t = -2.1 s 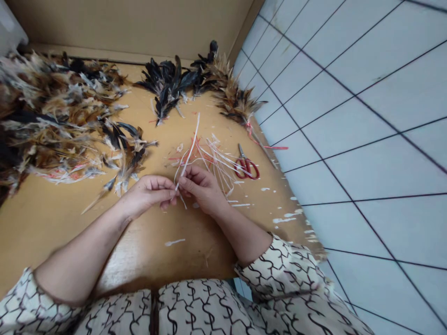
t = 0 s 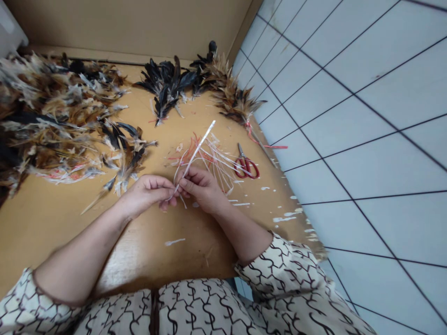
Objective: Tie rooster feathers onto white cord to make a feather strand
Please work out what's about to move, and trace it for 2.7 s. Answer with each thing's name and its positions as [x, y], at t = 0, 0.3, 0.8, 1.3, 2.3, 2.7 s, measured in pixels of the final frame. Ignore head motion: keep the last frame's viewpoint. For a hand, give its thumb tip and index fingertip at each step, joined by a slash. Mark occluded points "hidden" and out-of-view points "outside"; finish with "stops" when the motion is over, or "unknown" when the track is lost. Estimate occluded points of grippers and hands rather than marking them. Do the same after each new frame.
white cord strip: [191, 160] [188, 161] [187, 163] [173, 152] stops
left hand: [178, 193]/[177, 196] [178, 196]/[177, 197] [178, 194]/[174, 197] [175, 186]/[170, 189] stops
right hand: [178, 179]/[180, 184] [177, 182]/[179, 186] [176, 184]/[177, 187] [170, 184]/[175, 187] stops

